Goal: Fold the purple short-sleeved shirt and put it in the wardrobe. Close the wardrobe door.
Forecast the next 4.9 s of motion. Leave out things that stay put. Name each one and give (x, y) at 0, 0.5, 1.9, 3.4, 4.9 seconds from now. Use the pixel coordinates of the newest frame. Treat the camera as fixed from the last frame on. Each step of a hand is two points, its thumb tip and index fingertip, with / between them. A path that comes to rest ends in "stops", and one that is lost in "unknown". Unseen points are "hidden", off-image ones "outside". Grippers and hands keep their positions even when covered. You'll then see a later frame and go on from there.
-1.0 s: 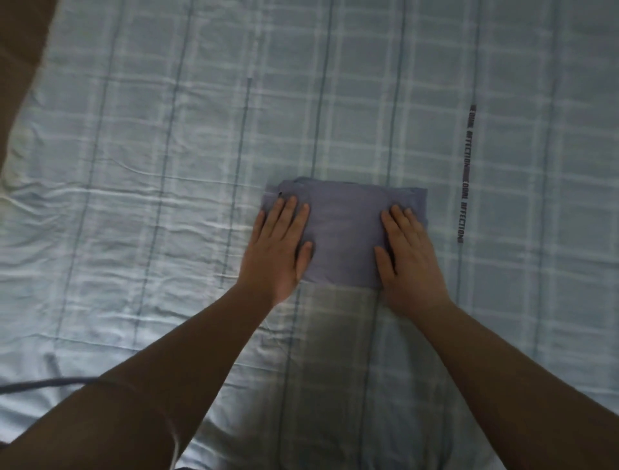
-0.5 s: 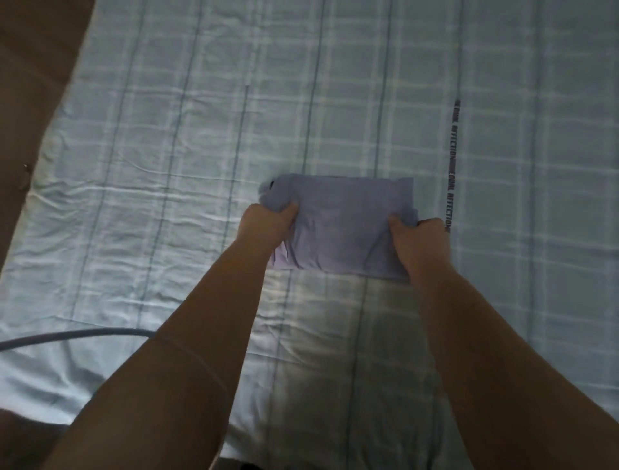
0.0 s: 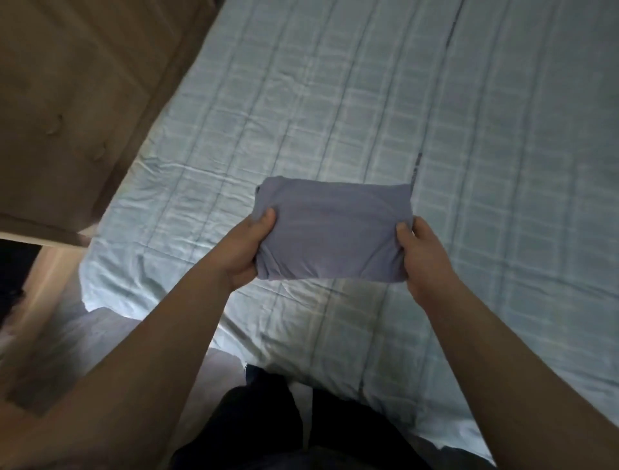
folded purple shirt: (334, 231) (13, 287) outside outside outside
right-hinged wooden wardrobe door: (34, 235) (34, 235) (34, 235) (34, 235) outside
left hand: (276, 209)/(291, 212) outside unknown
right hand: (397, 223)/(388, 222) (154, 229)/(117, 208) outside outside outside

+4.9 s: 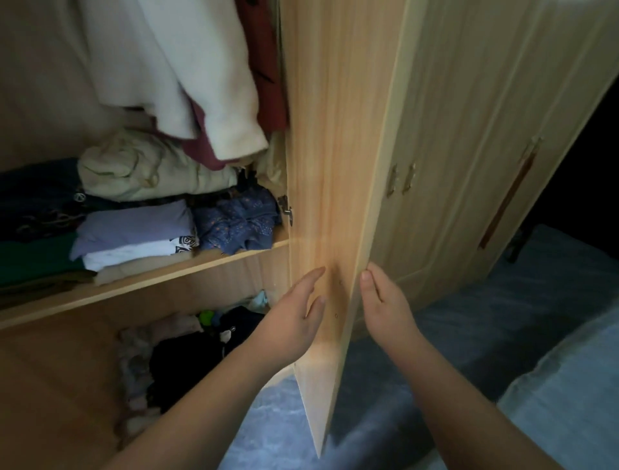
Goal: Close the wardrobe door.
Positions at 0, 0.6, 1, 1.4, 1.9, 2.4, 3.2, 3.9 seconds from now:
right-hinged wooden wardrobe door: (340, 194) (220, 175) (205, 154) (193, 142) (164, 186) stops
left-hinged wooden wardrobe door: outside outside outside outside outside outside outside (40, 197)
left hand: (324, 298)/(325, 269) (175, 296)/(176, 285) (151, 268)/(158, 255) (147, 263)/(156, 240) (69, 375)/(71, 344) outside outside (90, 300)/(95, 247)
right hand: (364, 272)/(354, 286) (185, 271)/(161, 234) (175, 260)/(156, 214) (167, 246)/(147, 203) (100, 333)/(91, 307) outside outside (108, 224)/(79, 188)

